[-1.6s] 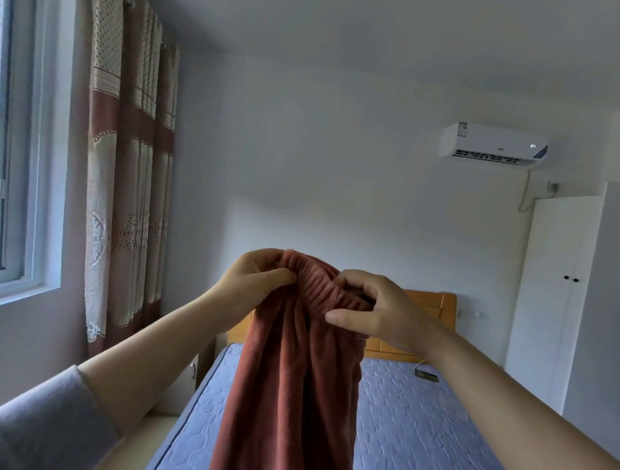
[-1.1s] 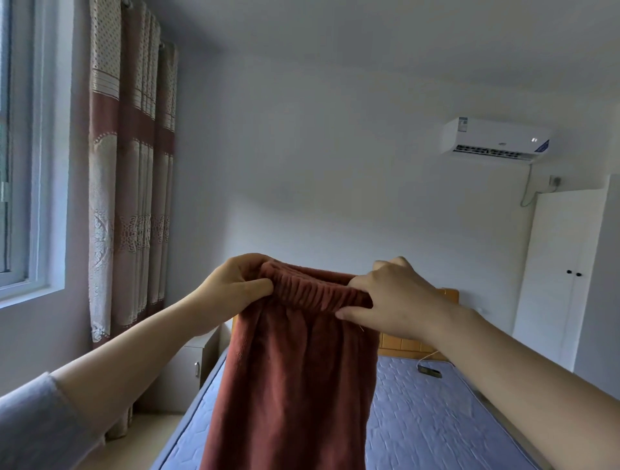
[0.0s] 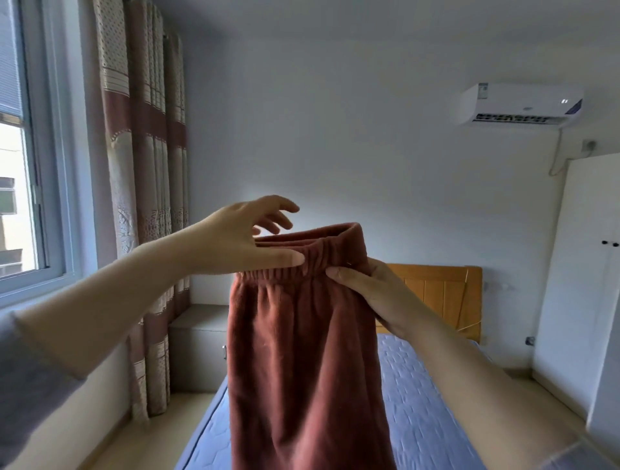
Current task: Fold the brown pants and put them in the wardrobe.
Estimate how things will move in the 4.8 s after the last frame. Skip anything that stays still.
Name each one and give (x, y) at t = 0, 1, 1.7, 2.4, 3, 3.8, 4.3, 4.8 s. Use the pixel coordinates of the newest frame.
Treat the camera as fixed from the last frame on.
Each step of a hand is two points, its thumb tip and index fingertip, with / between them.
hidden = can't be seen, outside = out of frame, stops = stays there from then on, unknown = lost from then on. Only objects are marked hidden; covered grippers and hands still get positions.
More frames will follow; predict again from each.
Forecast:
reddish-brown fleece pants: (308, 363) (279, 394) (281, 395) (371, 410) outside outside outside outside
left hand: (301, 259)/(303, 210) (291, 246)/(291, 238) (278, 244)/(286, 224) (286, 306)/(280, 317) (451, 352)/(424, 369) outside outside outside
right hand: (327, 268)/(318, 262) (350, 382)/(352, 372) (343, 402)/(341, 398) (434, 377)/(432, 381) (614, 423)/(615, 436) outside outside outside

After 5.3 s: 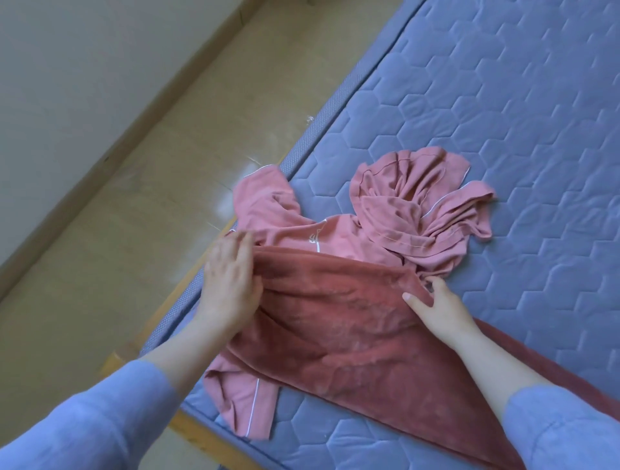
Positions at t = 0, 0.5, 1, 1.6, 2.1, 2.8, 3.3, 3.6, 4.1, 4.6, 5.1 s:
reddish-brown fleece pants: (378, 339) (425, 369) (430, 372) (461, 379) (442, 385) (452, 380) (475, 397) (499, 414) outside (306, 321) (306, 321)
left hand: (250, 283)/(248, 238) (413, 319)/(419, 302) (484, 347)/(490, 327) (482, 407)/(466, 395) (450, 328)/(452, 315) (450, 305)/(451, 298) (519, 350)/(516, 343) (571, 391)/(566, 380) outside outside (483, 380)/(480, 377)
right hand: (404, 295)/(421, 283) (496, 365)/(504, 346) (549, 388)/(556, 366) outside (533, 394)/(530, 376) (533, 356)/(537, 361) (600, 421)/(608, 429) outside outside outside (535, 457)/(529, 447)

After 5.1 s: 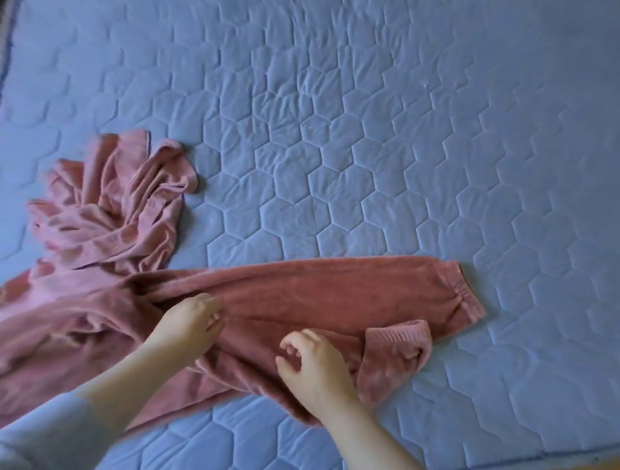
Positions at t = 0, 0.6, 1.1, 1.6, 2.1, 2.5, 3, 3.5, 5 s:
reddish-brown fleece pants: (228, 334) (173, 356) (193, 349) (202, 339) (178, 346) (182, 353) (197, 340) (243, 325) (267, 322)
left hand: (223, 320)/(224, 318) (175, 319)/(176, 314) (175, 300)/(172, 293) (177, 284)/(175, 263) (252, 384)/(251, 359) (249, 378)/(249, 366) (278, 352)/(268, 352) (332, 297)/(328, 286) (345, 322)/(340, 297)
right hand: (279, 356)/(282, 348) (253, 344)/(257, 338) (261, 326)/(266, 321) (260, 307)/(277, 307) (294, 316)/(305, 317) (329, 329)/(332, 335) (338, 302)/(352, 303) (380, 337)/(379, 344) (433, 289)/(433, 287)

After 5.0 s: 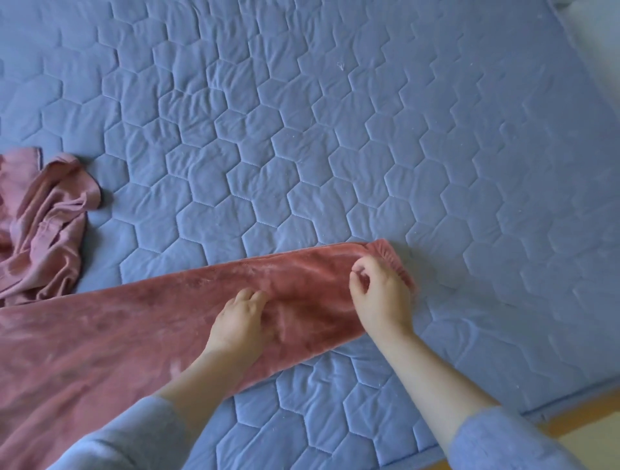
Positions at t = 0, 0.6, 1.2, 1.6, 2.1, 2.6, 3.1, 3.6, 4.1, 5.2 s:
reddish-brown fleece pants: (174, 339) (53, 396) (33, 405) (21, 405) (23, 405) outside (87, 389) (187, 343) (218, 331) (232, 328)
left hand: (273, 324)/(269, 298) (30, 446)/(39, 433) outside outside outside outside outside (84, 401)/(84, 393) (81, 402)/(75, 347) (176, 304)/(166, 291)
right hand: (357, 274)/(356, 273) (91, 382)/(81, 378) outside outside outside outside (83, 399)/(119, 366) (166, 370)/(202, 346) (148, 372)/(169, 375) (206, 374)/(204, 367)

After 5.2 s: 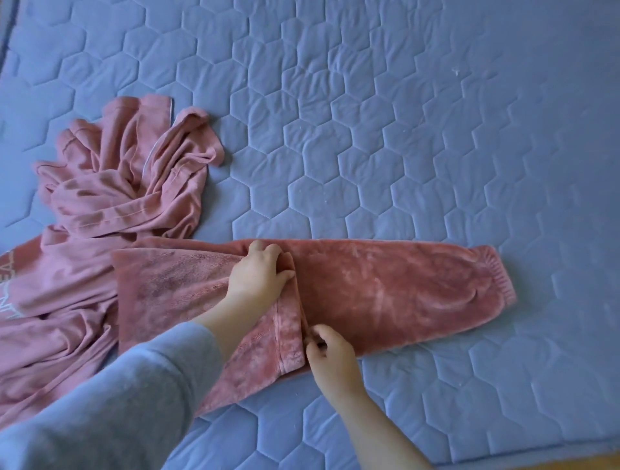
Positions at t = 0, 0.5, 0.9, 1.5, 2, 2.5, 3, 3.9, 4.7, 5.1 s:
reddish-brown fleece pants: (291, 305) (274, 300) (274, 300) (307, 317) (302, 311) (261, 314) (264, 306) (279, 295) (274, 306) (279, 251)
left hand: (290, 269)/(279, 255) (376, 262)/(372, 253) (462, 260)/(449, 246) (488, 269)/(471, 252) (487, 259)/(484, 239) (342, 238)/(374, 216) (174, 260)/(156, 261) (146, 335)/(128, 346) (138, 327)/(136, 336) (60, 258)/(58, 269)
right hand: (309, 341)/(303, 334) (420, 328)/(415, 328) (491, 310)/(496, 316) (489, 301)/(501, 307) (501, 298)/(513, 298) (398, 296)/(412, 293) (179, 387)/(171, 351) (263, 337)/(271, 316) (277, 309)/(304, 299) (310, 239)/(352, 227)

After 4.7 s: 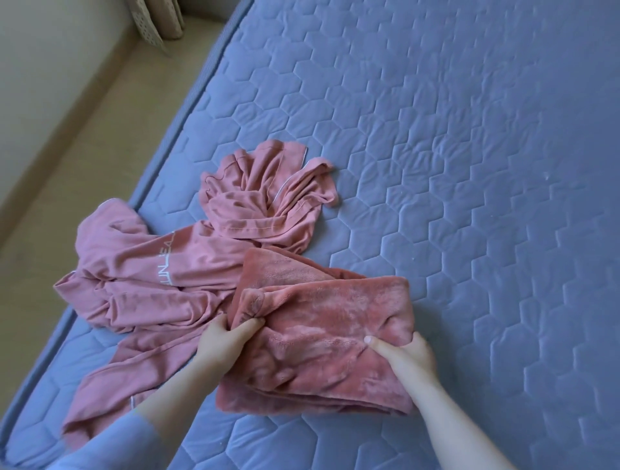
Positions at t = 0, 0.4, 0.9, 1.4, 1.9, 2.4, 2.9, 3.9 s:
reddish-brown fleece pants: (320, 339) (377, 292) hidden hidden hidden hidden hidden hidden
left hand: (263, 318)/(247, 325) (296, 254)/(269, 259) unknown
right hand: (365, 339)/(388, 338) (452, 289)/(479, 288) unknown

